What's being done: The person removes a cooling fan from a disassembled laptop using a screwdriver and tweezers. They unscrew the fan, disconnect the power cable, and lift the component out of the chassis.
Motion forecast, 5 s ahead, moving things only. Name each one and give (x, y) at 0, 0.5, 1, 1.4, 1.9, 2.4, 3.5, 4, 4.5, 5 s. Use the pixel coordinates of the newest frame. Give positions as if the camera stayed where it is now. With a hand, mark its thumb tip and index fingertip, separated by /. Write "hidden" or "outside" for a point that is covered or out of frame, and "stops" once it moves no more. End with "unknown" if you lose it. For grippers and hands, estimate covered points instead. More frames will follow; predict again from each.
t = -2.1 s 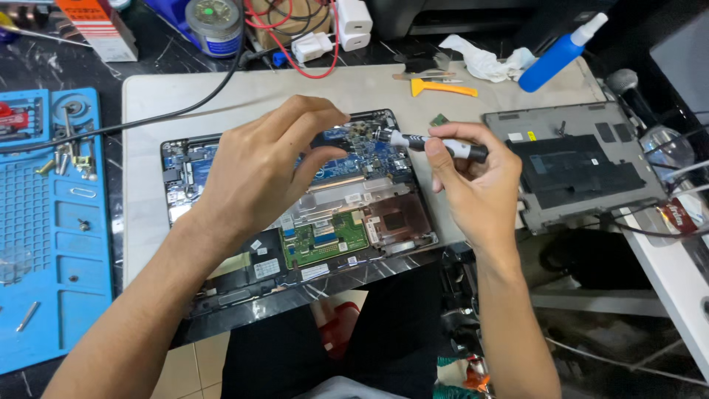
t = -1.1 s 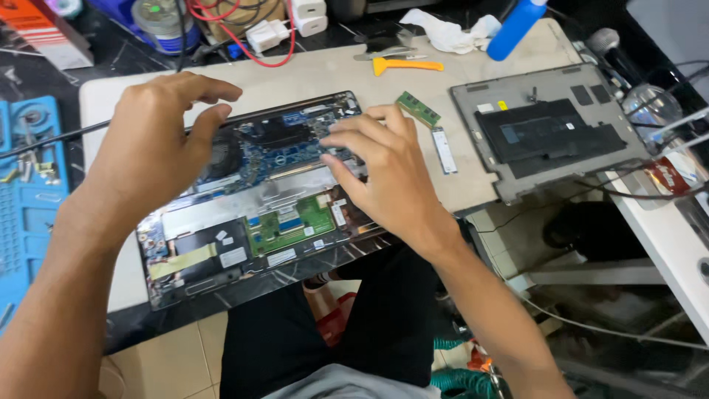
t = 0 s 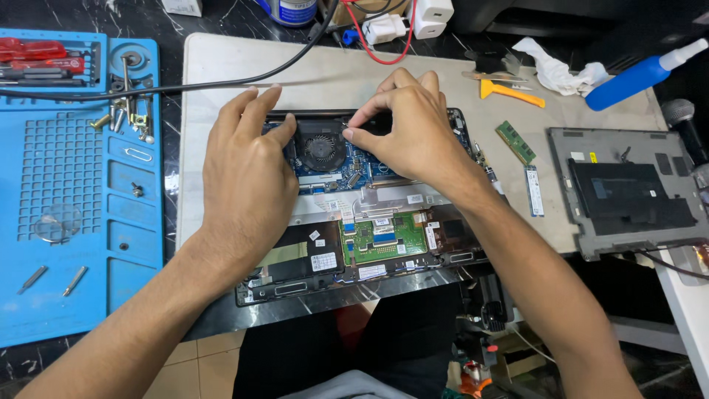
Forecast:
left hand: (272, 156)/(289, 117) (251, 153)/(289, 118) (247, 155)/(291, 120) (260, 161)/(295, 120) (258, 161)/(293, 115) (247, 123)/(259, 99) (249, 150)/(296, 121) (267, 129)/(286, 126) (286, 130)/(287, 126) (292, 129)/(288, 125)
right hand: (344, 134)/(349, 128) (342, 132)/(350, 135) (344, 132)/(348, 135) (350, 139)/(349, 122) (351, 147)/(348, 126) (352, 136)/(350, 128) (350, 139)/(352, 133) (352, 141)/(351, 131) (350, 141)/(351, 132) (360, 129)/(351, 127)

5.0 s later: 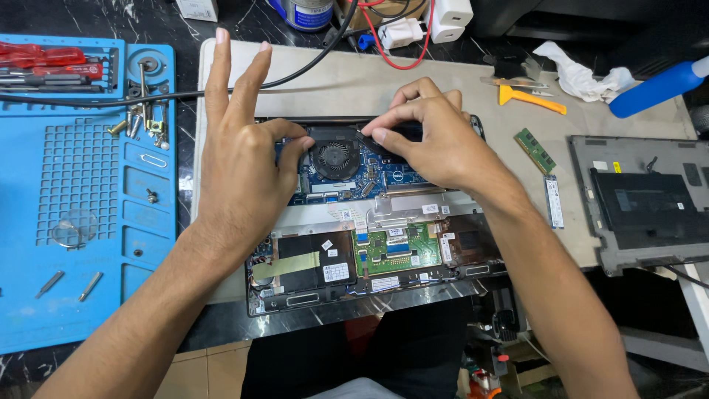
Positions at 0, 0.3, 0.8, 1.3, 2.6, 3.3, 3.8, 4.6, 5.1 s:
left hand: (305, 135)/(301, 131) (311, 137)/(307, 130) (290, 149)/(311, 132) (296, 146)/(309, 128) (308, 153)/(308, 126) (315, 157)/(309, 126) (337, 148)/(341, 128) (401, 160)/(391, 147) (398, 160)/(390, 145)
right hand: (373, 136)/(364, 133) (397, 137)/(381, 135) (374, 148)/(364, 138) (362, 151)/(364, 139) (363, 145)/(365, 138) (363, 145)/(366, 138) (414, 131)/(401, 127) (415, 162)/(410, 143) (412, 161)/(420, 138)

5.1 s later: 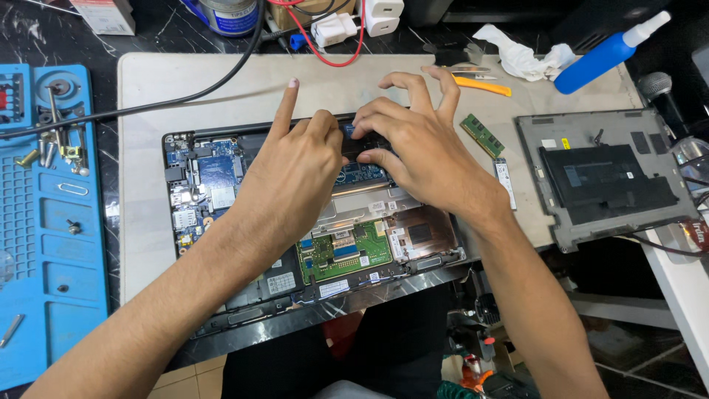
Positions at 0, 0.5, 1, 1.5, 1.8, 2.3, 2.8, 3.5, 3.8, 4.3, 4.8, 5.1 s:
silver metal tweezers: (465, 70) (465, 70) (465, 70) (465, 70) (465, 70) (465, 70) (465, 70) (465, 70) (465, 70) (459, 63) (459, 32) (357, 94)
left hand: (344, 161)/(334, 147) (299, 149)/(295, 146) (305, 144)/(288, 140) (302, 140)/(305, 151) (312, 147)/(314, 151) (307, 145)/(310, 145) (303, 150)/(310, 153) (277, 191)/(277, 140) (276, 188)/(277, 140) (278, 183)/(275, 140) (281, 180)/(280, 140) (301, 185)/(296, 133)
right hand: (354, 161)/(360, 137) (355, 163)/(349, 140) (346, 159)/(341, 142) (326, 167)/(318, 148) (330, 162)/(320, 141) (339, 155)/(328, 139) (348, 146)/(336, 131) (352, 145)/(345, 132) (472, 77)/(462, 58) (463, 68)/(458, 68) (447, 42)/(480, 28) (358, 94)/(361, 78)

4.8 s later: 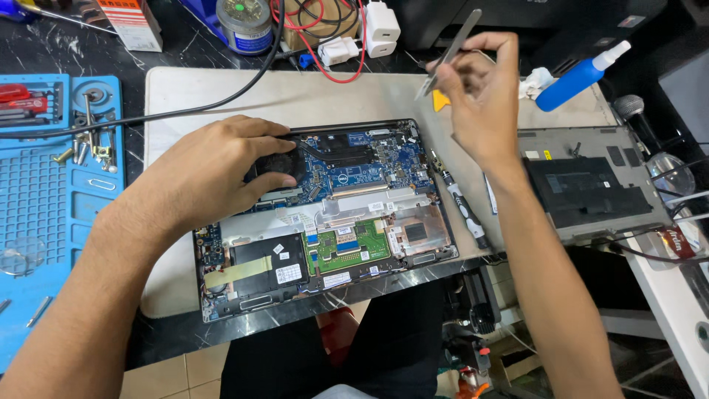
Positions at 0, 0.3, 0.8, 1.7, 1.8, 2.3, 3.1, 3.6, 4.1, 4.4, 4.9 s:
silver metal tweezers: (449, 54) (361, 104) (346, 104) (333, 98) (332, 100) (333, 101) (338, 97) (352, 96) (351, 98) (350, 98) (352, 91)
left hand: (291, 181)/(290, 146) (309, 186)/(305, 140) (314, 187)/(311, 139) (310, 187)/(306, 133) (310, 188)/(305, 132) (307, 193)/(304, 130) (306, 191)/(302, 132) (305, 189)/(304, 133) (304, 190)/(303, 133) (302, 189)/(303, 134) (301, 187)/(303, 128)
right hand: (439, 63)/(467, 52) (362, 105)/(365, 92) (346, 91)/(350, 94) (331, 84)/(341, 86) (329, 87)/(337, 89) (329, 86)/(333, 94) (334, 79)/(345, 92) (347, 81)/(355, 93) (344, 81)/(349, 94) (343, 83)/(348, 92) (349, 69)/(349, 81)

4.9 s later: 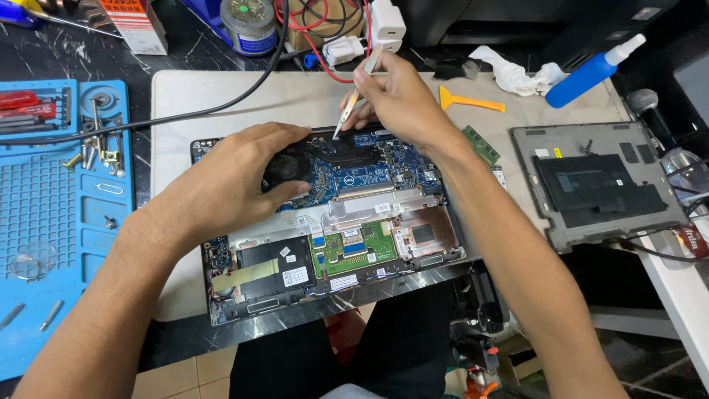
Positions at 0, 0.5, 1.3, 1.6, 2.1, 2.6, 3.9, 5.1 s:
silver metal tweezers: (357, 93) (338, 95) (340, 94) (337, 90) (338, 91) (336, 92) (342, 101) (322, 60)
left hand: (307, 189)/(308, 129) (306, 190)/(309, 129) (298, 194)/(282, 118) (246, 126)/(273, 114) (253, 119)/(269, 109) (249, 118)/(271, 109) (217, 107)/(246, 88) (210, 110)/(240, 85)
right hand: (354, 69)/(354, 80) (333, 75)/(335, 82) (336, 77)/(340, 84) (335, 67)/(339, 76) (336, 73)/(338, 83) (334, 81)/(339, 86) (338, 90)/(342, 94) (317, 78)/(314, 89)

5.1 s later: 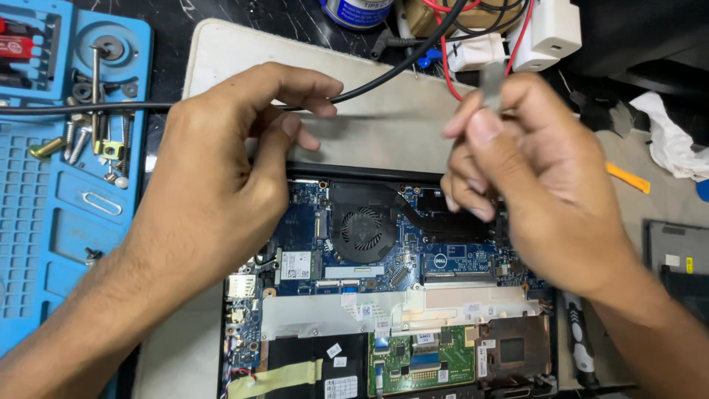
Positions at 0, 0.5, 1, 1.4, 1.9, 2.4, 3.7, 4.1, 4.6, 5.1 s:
silver metal tweezers: (491, 100) (361, 182) (343, 190) (351, 177) (364, 198) (351, 195) (371, 190) (371, 188) (355, 187) (356, 202)
left hand: (279, 123)/(336, 92) (279, 112)/(334, 86) (281, 120)/(336, 91) (284, 123)/(340, 90) (291, 129)/(345, 94) (296, 131)/(349, 99) stops
right hand: (471, 128)/(451, 135) (320, 214)/(325, 197) (329, 202)/(335, 196) (332, 199)/(336, 186) (341, 197)/(333, 190) (375, 180)/(332, 183) (341, 186)/(332, 193) (340, 184)/(329, 192) (360, 171)/(319, 185) (374, 177)/(330, 199)

